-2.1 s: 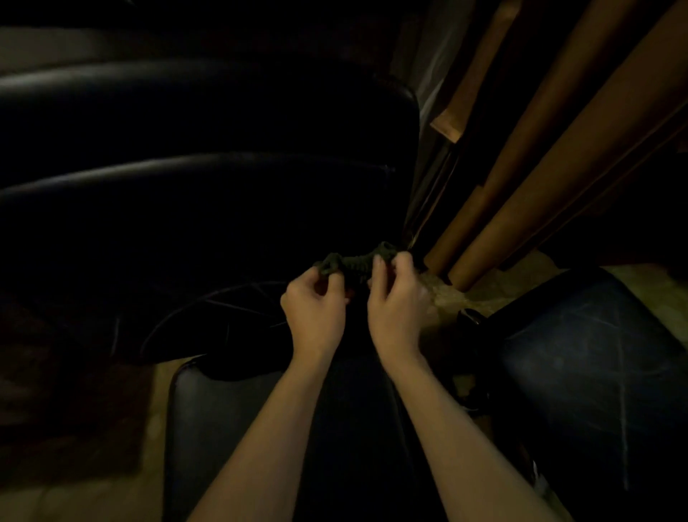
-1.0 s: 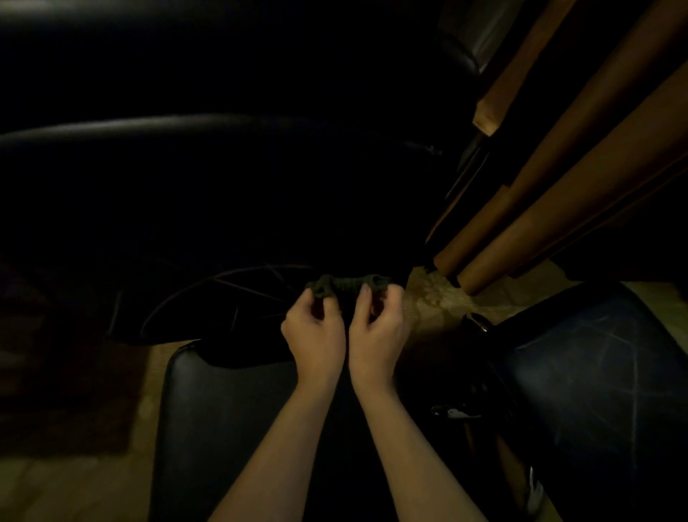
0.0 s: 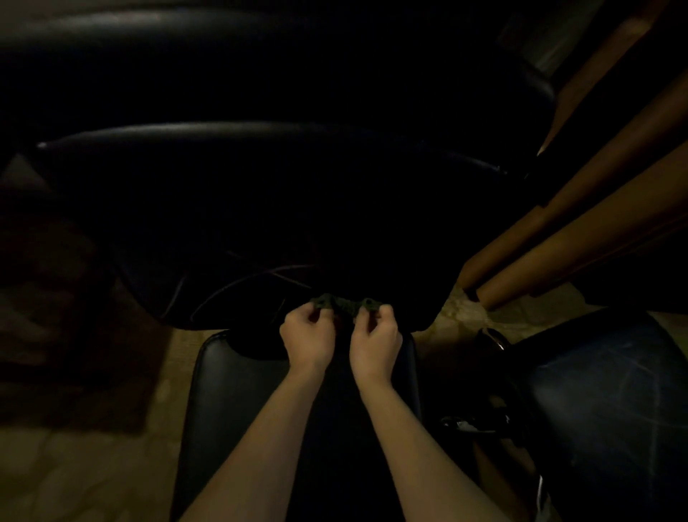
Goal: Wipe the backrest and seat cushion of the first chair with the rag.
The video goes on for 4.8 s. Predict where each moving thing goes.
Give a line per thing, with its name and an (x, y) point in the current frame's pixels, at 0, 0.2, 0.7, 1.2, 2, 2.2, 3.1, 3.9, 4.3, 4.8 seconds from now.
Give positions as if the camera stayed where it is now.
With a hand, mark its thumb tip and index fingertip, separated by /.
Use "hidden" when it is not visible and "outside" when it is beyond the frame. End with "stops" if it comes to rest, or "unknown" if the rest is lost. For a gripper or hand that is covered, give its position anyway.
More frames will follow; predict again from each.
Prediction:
dark green rag: (345, 307) (334, 278) (302, 280) (253, 180) (167, 195) (175, 251) (148, 301) (241, 307) (154, 258) (229, 301)
left hand: (324, 308)/(338, 312) (309, 276)/(324, 276) (279, 292)/(290, 296) (219, 185)/(236, 191) (133, 211)/(147, 226) (146, 268)/(152, 277) (134, 311)/(143, 303) (221, 313)/(228, 312) (127, 264)/(140, 260) (208, 311)/(214, 307)
right hand: (365, 307)/(364, 316) (359, 271)/(356, 284) (322, 276)/(323, 286) (286, 174)/(284, 195) (196, 196)/(193, 205) (198, 249)/(200, 254) (165, 303)/(163, 312) (264, 307)/(260, 310) (182, 248)/(179, 261) (253, 305)/(250, 310)

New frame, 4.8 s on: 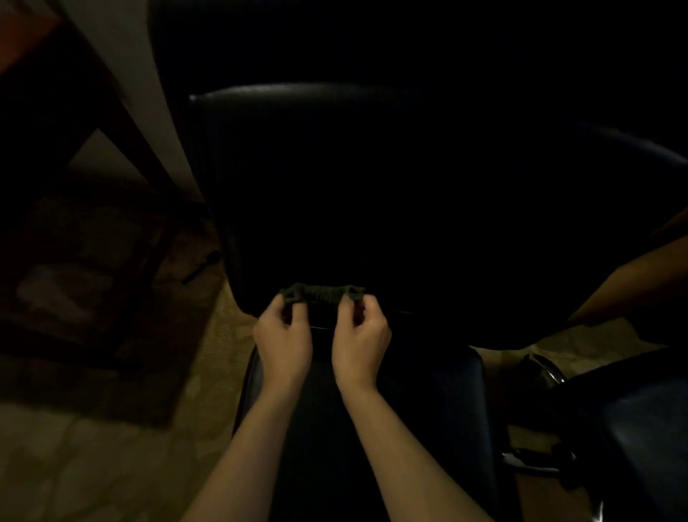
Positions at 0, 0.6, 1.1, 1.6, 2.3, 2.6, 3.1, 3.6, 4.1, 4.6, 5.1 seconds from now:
dark green rag: (324, 294) (420, 245) (408, 321) (465, 293) (450, 321) (445, 346) (460, 341) hidden hidden hidden hidden
left hand: (300, 302)/(311, 298) (389, 248)/(407, 256) (387, 323)/(397, 317) (434, 293)/(453, 290) (426, 322)/(442, 327) (426, 345)/(427, 338) (441, 350)/(443, 345) (431, 343)/(434, 343) (421, 348)/(429, 343) (372, 342)/(369, 335) (346, 336)/(349, 330)
right hand: (349, 300)/(343, 306) (455, 257)/(442, 265) (431, 324)/(424, 322) (497, 300)/(483, 305) (473, 329)/(465, 325) (465, 349)/(463, 341) (477, 343)/(486, 334) (462, 347)/(462, 341) (459, 341)/(458, 331) (416, 341)/(422, 330) (381, 339)/(381, 332)

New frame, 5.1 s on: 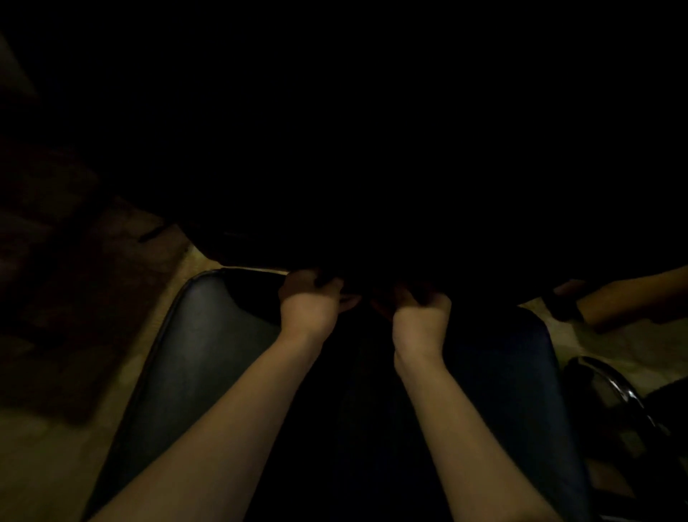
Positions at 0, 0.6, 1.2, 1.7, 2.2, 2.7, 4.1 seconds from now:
left hand: (335, 280)/(340, 270) (379, 283)/(377, 267) (257, 255)/(259, 245) (299, 262)/(297, 248) (457, 292)/(460, 274) (408, 268)/(403, 250) (282, 255)/(280, 233)
right hand: (391, 288)/(392, 279) (435, 290)/(435, 278) (309, 262)/(312, 255) (360, 271)/(368, 257) (529, 298)/(534, 295) (466, 278)/(461, 262) (339, 255)/(347, 243)

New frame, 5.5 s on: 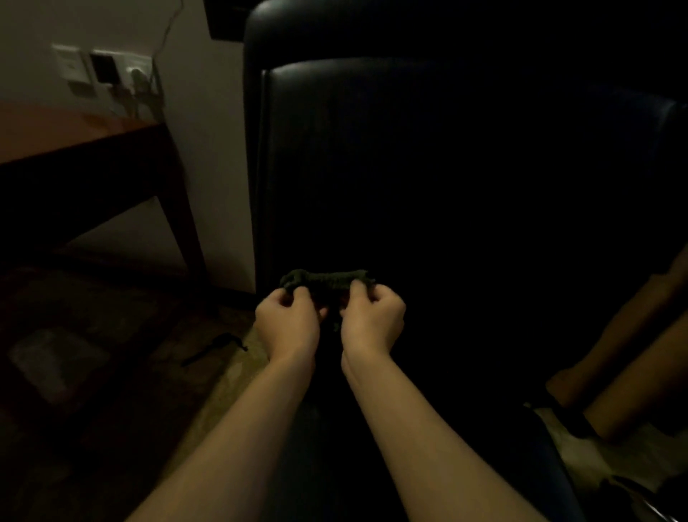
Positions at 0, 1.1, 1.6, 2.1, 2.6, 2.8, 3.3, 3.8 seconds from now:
dark green rag: hidden hidden hidden (539, 377) (586, 327) (590, 306) (616, 95) (464, 35)
left hand: (299, 293)/(309, 289) (404, 370)/(402, 365) (499, 394)/(488, 388) (513, 380)/(514, 371) (555, 328)/(548, 318) (556, 305)/(552, 297) (573, 98)/(596, 91) (416, 38)/(426, 37)
right hand: (358, 286)/(347, 293) (451, 386)/(448, 380) (551, 402)/(543, 399) (567, 375)/(566, 366) (623, 322)/(613, 328) (634, 299)/(621, 304) (672, 69)/(666, 86) (498, 18)/(493, 35)

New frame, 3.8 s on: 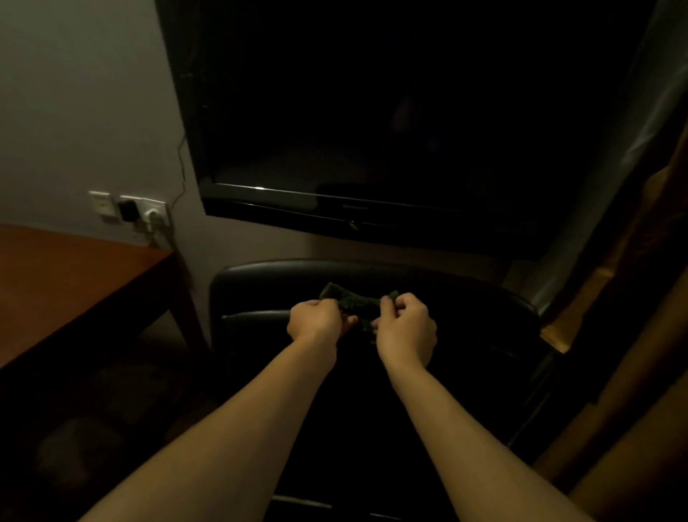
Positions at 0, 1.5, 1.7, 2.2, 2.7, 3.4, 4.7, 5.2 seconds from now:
dark green rag: (360, 305) (389, 266) (450, 278) (538, 304) (339, 312) (259, 373) outside outside
left hand: (327, 305)/(334, 304) (383, 245)/(363, 248) (446, 257)/(425, 260) (501, 286)/(493, 304) (304, 307)/(308, 317) (237, 382)/(240, 395) (283, 521)/(289, 509) outside
right hand: (384, 292)/(378, 309) (413, 254)/(417, 265) (478, 272)/(487, 283) (561, 310)/(555, 326) (363, 306)/(360, 323) (287, 366)/(287, 377) outside outside

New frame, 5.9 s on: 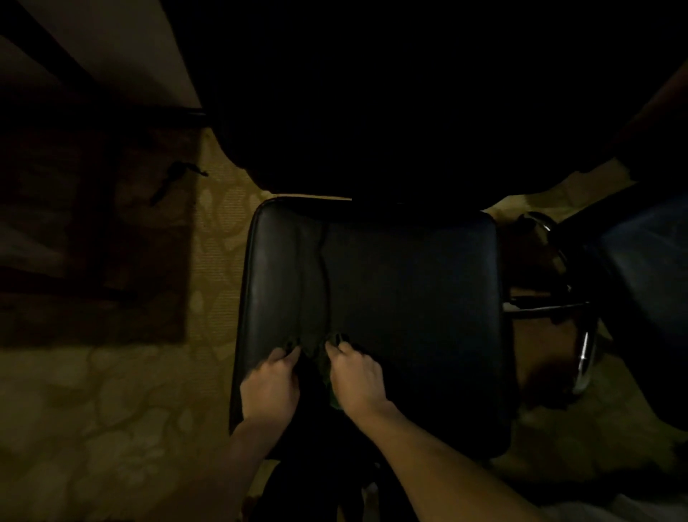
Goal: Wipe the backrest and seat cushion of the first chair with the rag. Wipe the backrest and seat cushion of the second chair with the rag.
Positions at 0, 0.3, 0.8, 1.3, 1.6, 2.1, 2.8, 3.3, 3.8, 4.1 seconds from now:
dark green rag: (314, 360) (346, 383) outside hidden hidden hidden hidden hidden hidden hidden
left hand: (292, 373)/(299, 345) (323, 380)/(317, 366) outside unknown
right hand: (340, 366)/(328, 344) (363, 380)/(357, 357) outside unknown

